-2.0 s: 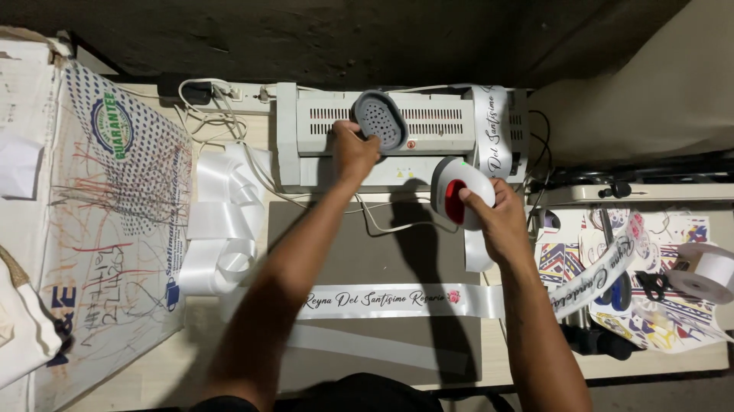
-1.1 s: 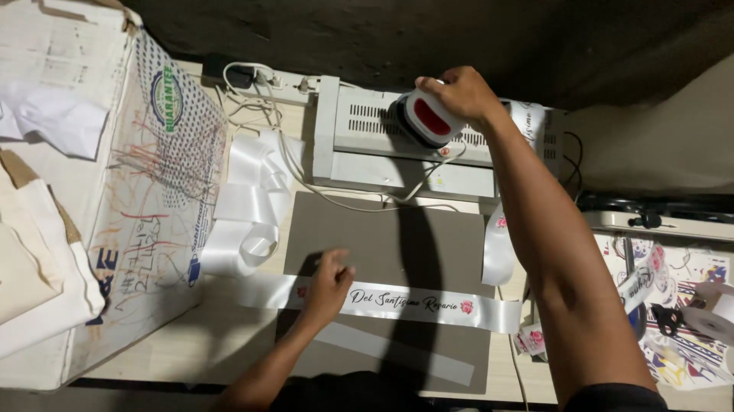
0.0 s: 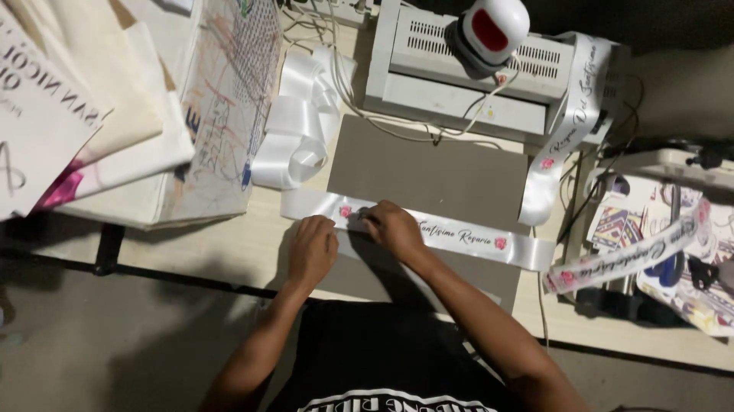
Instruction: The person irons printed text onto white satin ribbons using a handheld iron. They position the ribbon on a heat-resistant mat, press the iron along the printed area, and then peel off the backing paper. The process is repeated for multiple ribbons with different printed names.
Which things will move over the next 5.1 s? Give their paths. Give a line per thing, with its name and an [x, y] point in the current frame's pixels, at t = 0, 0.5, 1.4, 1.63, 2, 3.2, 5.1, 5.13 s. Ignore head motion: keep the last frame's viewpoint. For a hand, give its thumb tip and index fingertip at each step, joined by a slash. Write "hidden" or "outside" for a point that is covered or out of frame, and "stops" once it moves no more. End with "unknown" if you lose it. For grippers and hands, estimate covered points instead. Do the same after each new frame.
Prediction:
translucent backing film strip: [427, 231] [427, 231] [427, 230] [427, 228] [426, 226] [387, 201] [714, 268] [722, 270]
left hand: [334, 233]/[332, 225] [339, 244]/[337, 224] [333, 243]/[336, 230] [338, 243]/[340, 226] [336, 246]/[339, 227] [335, 241]/[339, 224] [356, 243]/[358, 228] [365, 244]/[367, 226]
right hand: [369, 220]/[371, 214] [343, 222]/[344, 219] [344, 222]/[350, 219] [349, 216]/[355, 214] [351, 213]/[357, 211] [401, 203]/[400, 204] unknown

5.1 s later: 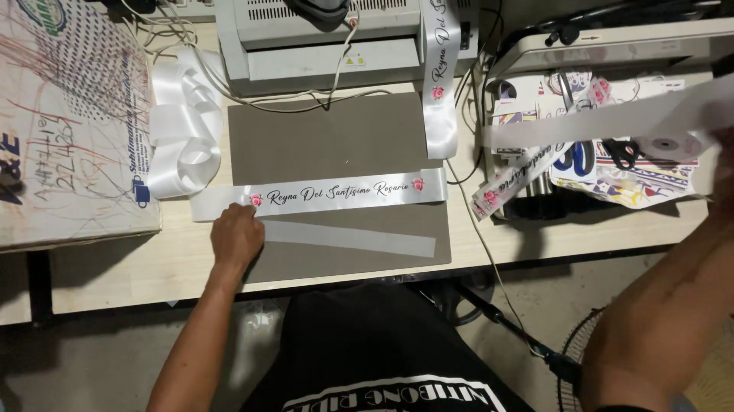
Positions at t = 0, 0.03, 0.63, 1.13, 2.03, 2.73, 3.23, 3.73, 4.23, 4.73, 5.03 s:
printed white satin ribbon: [333, 193] [333, 193] [333, 193] [333, 193] [323, 197] [296, 127] [323, 114] [378, 105] [391, 95] [426, 91] [440, 57]
translucent backing film strip: [602, 124] [610, 123] [427, 172] [353, 232] [351, 242] stops
left hand: [259, 220]/[258, 206] [266, 217]/[263, 201] [327, 236]/[322, 232] [268, 254]/[264, 254] [204, 209]/[207, 218] [90, 143]/[81, 132] [92, 144]/[80, 140] [208, 190]/[202, 185] [393, 81]/outside outside outside

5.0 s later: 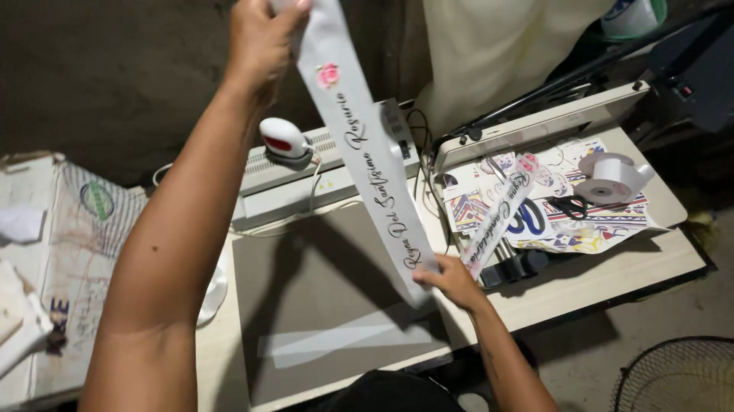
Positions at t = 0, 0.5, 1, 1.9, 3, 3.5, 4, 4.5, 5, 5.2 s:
printed white satin ribbon: [369, 172] [382, 159] [381, 149] [377, 157] [320, 156] stops
blank white satin ribbon: [214, 292] [214, 292] [214, 292] [214, 292] [197, 290] [144, 315] [226, 248] [266, 222] [285, 221] [303, 227]
left hand: [306, 2]/[306, 14] [327, 52]/[328, 53] [355, 78]/[358, 76] [354, 277]/[357, 272] [178, 274]/[182, 268] [106, 332]/[100, 313] [106, 257]/[88, 246] [252, 291]/[255, 284] [248, 335]/[266, 314] [271, 331]/[283, 318]
right hand: [415, 276]/[413, 269] [425, 262]/[424, 264] [414, 244]/[415, 242] [430, 257]/[439, 241] [301, 316]/[303, 297] [207, 328]/[196, 284] [249, 253]/[251, 238] [197, 196]/[209, 157] [268, 172]/[284, 145] [296, 170]/[309, 150]

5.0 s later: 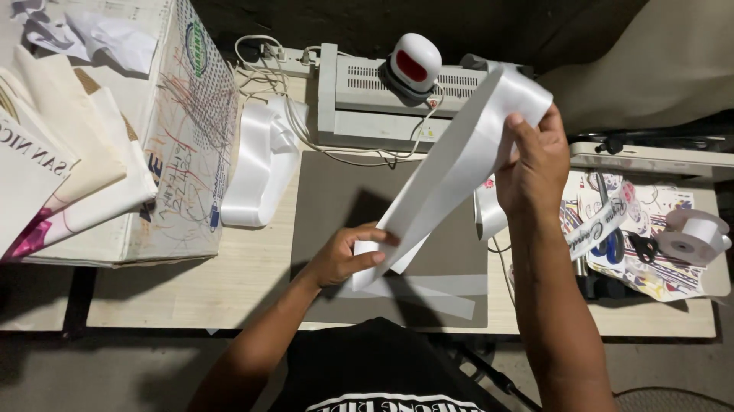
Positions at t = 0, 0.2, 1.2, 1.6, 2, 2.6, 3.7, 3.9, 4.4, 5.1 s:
blank white satin ribbon: [459, 166] [454, 177] [437, 183] [440, 190] [414, 193] [411, 206] [409, 207] [405, 208] [401, 211] [393, 213]
left hand: [384, 260]/[396, 245] [383, 261]/[392, 253] [341, 219]/[351, 223] [346, 225]/[358, 230] [322, 207]/[324, 211] [318, 203]/[321, 200] [313, 196]/[314, 207] [310, 197]/[310, 206] [303, 194]/[303, 202] [297, 197]/[296, 203]
right hand: [515, 116]/[528, 95] [522, 124]/[530, 108] [515, 161]/[532, 148] [534, 159]/[560, 158] [514, 189]/[502, 176] [508, 199]/[506, 189] [510, 197]/[509, 194] [509, 200]/[509, 197] [505, 206]/[503, 207] [499, 203]/[497, 206]

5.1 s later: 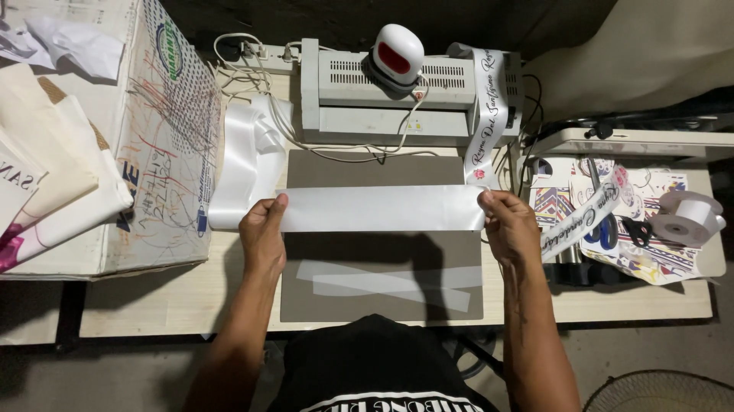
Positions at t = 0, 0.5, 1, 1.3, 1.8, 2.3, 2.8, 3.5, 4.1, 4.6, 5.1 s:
blank white satin ribbon: [382, 209] [379, 203] [310, 208] [385, 243] [359, 204] [368, 204] [367, 201] [410, 218] [410, 248] [383, 224] [390, 255]
left hand: [283, 199]/[283, 205] [279, 194]/[280, 200] [294, 187]/[290, 195] [392, 226]/[381, 226] [263, 173]/[261, 181] [268, 195]/[268, 201] [267, 195]/[269, 202] [413, 227]/[408, 192] [422, 232]/[419, 230] [397, 230]/[389, 231] [385, 231]/[379, 234]
right hand: [488, 194]/[487, 197] [486, 191]/[485, 185] [502, 184]/[498, 180] [408, 257]/[401, 193] [454, 223]/[457, 223] [470, 192]/[467, 197] [477, 187]/[472, 190] [430, 216]/[431, 211] [423, 234]/[429, 229] [404, 240]/[409, 237] [415, 248]/[421, 246]

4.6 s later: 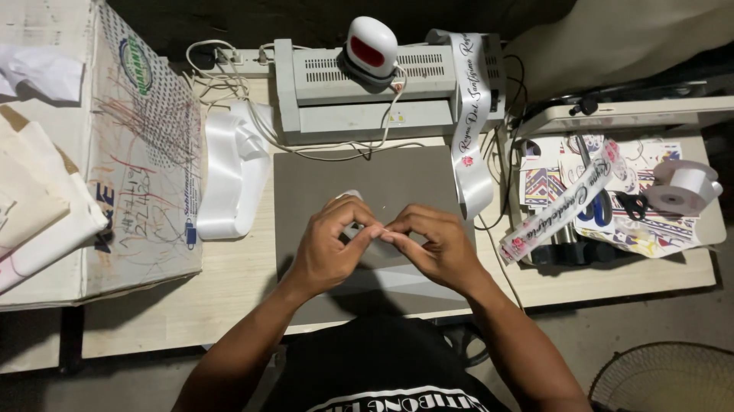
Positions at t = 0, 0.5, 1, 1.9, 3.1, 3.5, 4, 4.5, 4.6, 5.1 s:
blank white satin ribbon: [365, 223] [375, 253] [401, 242] [439, 246] [380, 238] [372, 245] [370, 243] [372, 244] [373, 245] [381, 244]
left hand: [379, 228]/[371, 230] [368, 230]/[362, 233] [378, 241]/[380, 239] [364, 291]/[357, 284] [242, 244]/[233, 239] [239, 250]/[235, 249] [239, 250]/[240, 245] [258, 256]/[247, 249] [262, 257]/[252, 250] [299, 241]/[296, 232]
right hand: [387, 238]/[393, 234] [400, 244]/[406, 242] [444, 255]/[420, 254] [529, 218]/[508, 197] [508, 228]/[518, 220] [506, 234]/[505, 228] [500, 237]/[500, 229] [482, 205]/[499, 187] [477, 200]/[498, 182] [506, 165]/[508, 156]

